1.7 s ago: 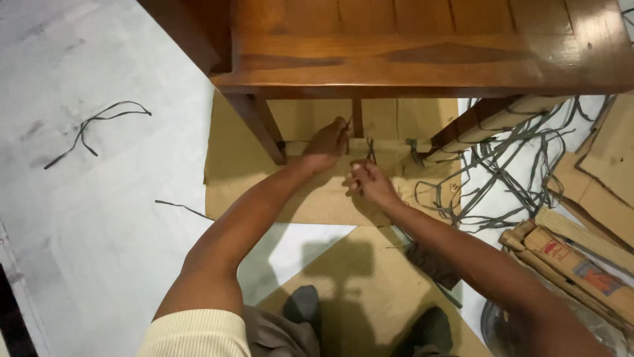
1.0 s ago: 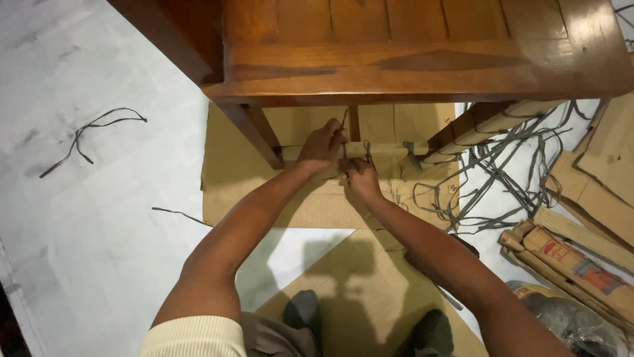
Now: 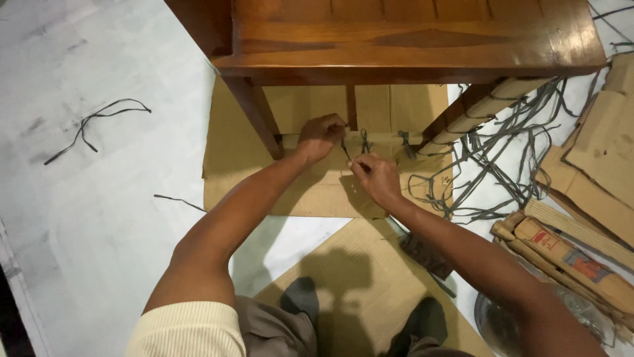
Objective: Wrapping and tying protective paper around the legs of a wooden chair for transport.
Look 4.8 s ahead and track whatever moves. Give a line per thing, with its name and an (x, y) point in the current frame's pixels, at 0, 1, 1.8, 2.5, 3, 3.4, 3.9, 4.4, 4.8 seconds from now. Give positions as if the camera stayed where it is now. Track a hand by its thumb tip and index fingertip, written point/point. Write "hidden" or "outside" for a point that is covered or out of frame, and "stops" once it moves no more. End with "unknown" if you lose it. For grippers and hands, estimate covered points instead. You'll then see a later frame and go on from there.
dark tying string: (345, 149) (353, 133) (348, 136) (345, 141) (348, 137) (346, 138) stops
left hand: (342, 131)/(345, 131) (346, 136)/(350, 135) (352, 129)/(352, 127) (340, 135)/(347, 132) (342, 139)/(345, 139) (341, 136)/(344, 135) (341, 135)/(345, 134) (343, 148)/(344, 145) (344, 144)/(342, 146)
right hand: (355, 165)/(353, 163) (372, 137)/(367, 133) (347, 160)/(345, 155) (351, 149)/(356, 148) (350, 141)/(351, 132) (353, 138)/(349, 135) (353, 148)/(351, 140) stops

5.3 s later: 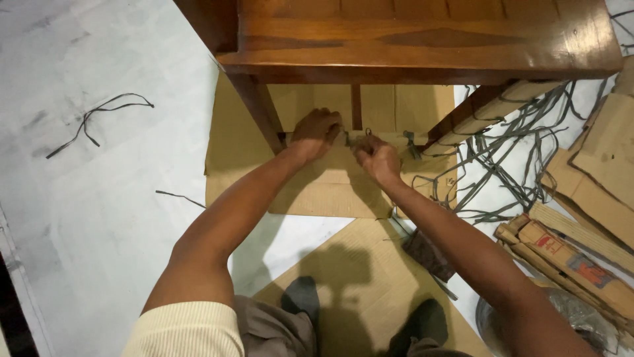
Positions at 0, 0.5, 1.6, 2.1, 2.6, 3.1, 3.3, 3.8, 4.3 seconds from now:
left hand: (338, 126)/(337, 129) (335, 125)/(334, 125) (342, 135)/(354, 132) (343, 134)/(345, 135) (345, 133)/(346, 136) (342, 135)/(346, 133) (341, 134)/(345, 136) (343, 134)/(344, 133) (342, 139)/(347, 139)
right hand: (357, 155)/(358, 150) (357, 155)/(360, 166) (354, 145)/(352, 135) (353, 141)/(355, 134) (350, 134)/(352, 132) (352, 136)/(351, 131) (352, 138)/(352, 133) stops

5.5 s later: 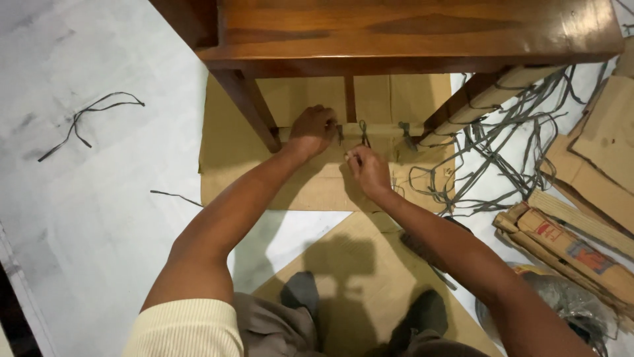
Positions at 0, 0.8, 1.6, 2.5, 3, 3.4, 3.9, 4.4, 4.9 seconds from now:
dark tying string: hidden hidden (472, 151) (373, 168) (361, 154) (356, 156) (354, 167) (328, 174) (324, 151)
left hand: (333, 126)/(334, 125) (364, 139)/(357, 127) (372, 190)/(382, 183) (376, 178)/(384, 162) (361, 152)/(359, 165) (336, 140)/(331, 151) (312, 125)/(317, 107) (301, 131)/(307, 121) (308, 131)/(309, 112)
right hand: (348, 158)/(348, 157) (398, 183)/(397, 181) (469, 172)/(470, 159) (387, 173)/(383, 166) (372, 157)/(369, 144) (370, 160)/(371, 166) (368, 171)/(368, 176) (341, 182)/(338, 186) (326, 153)/(322, 155)

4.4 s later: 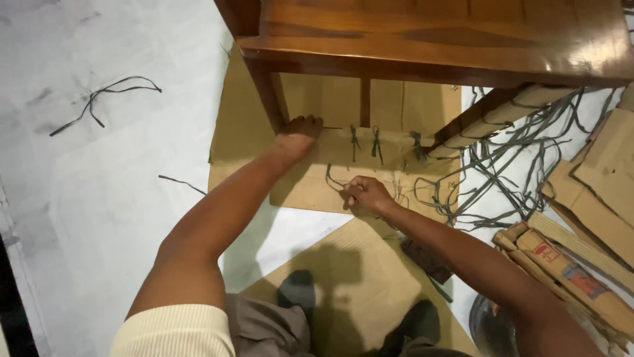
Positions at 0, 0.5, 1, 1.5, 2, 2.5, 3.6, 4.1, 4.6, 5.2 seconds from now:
dark tying string: (335, 181) (333, 158) (321, 167) (320, 153) (324, 150) (325, 135) (327, 122) (327, 124) (326, 123) (333, 124)
left hand: (312, 136)/(318, 127) (318, 136)/(321, 118) (321, 153)/(323, 114) (326, 128)/(324, 112) (323, 120)/(326, 120) (326, 116)/(325, 119) (325, 111)/(325, 112) (327, 114)/(332, 117) (322, 127)/(324, 122) (323, 124)/(327, 112)
right hand: (348, 190)/(344, 194) (335, 160)/(331, 162) (323, 142)/(322, 145) (323, 143)/(323, 143) (326, 145)/(326, 146) (328, 145)/(324, 157) (331, 129)/(327, 129) (335, 141)/(329, 136) (331, 132)/(331, 127) (339, 123)/(341, 121)

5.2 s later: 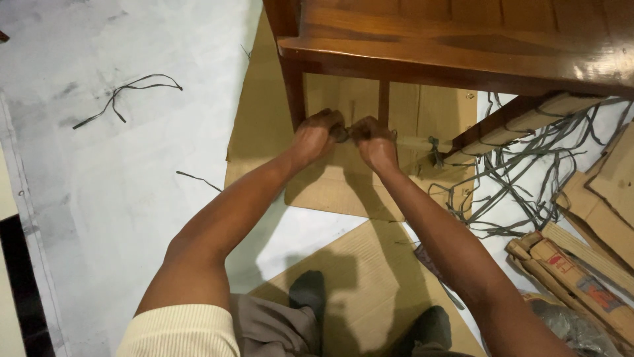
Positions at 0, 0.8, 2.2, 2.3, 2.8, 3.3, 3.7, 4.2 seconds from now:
left hand: (337, 132)/(342, 120) (338, 133)/(336, 125) (334, 115)/(335, 107) (334, 116)/(337, 107) (332, 131)/(340, 113) (350, 133)/(342, 129) (339, 132)/(343, 118) (342, 135)/(339, 126)
right hand: (353, 132)/(355, 130) (348, 135)/(345, 130) (347, 152)/(344, 152) (347, 154)/(345, 149) (355, 147)/(354, 151) (347, 143)/(346, 135) stops

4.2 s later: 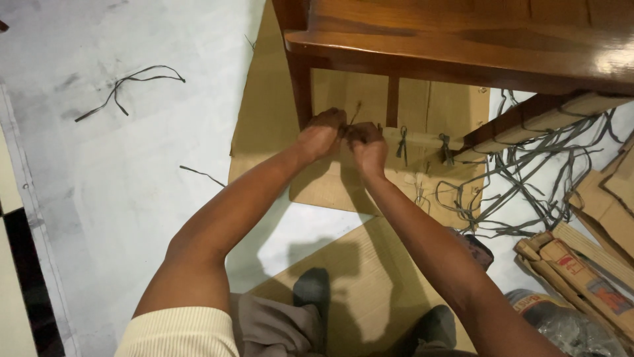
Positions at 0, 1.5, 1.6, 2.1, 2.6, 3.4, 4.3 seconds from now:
left hand: (346, 131)/(343, 122) (340, 124)/(341, 111) (341, 124)/(341, 107) (339, 122)/(340, 110) (332, 138)/(339, 122) (336, 132)/(338, 111) (298, 136)/(292, 137)
right hand: (352, 140)/(350, 129) (344, 134)/(347, 128) (343, 135)/(348, 128) (340, 130)/(345, 136) (342, 135)/(348, 124) (349, 154)/(349, 157) (441, 156)/(443, 155)

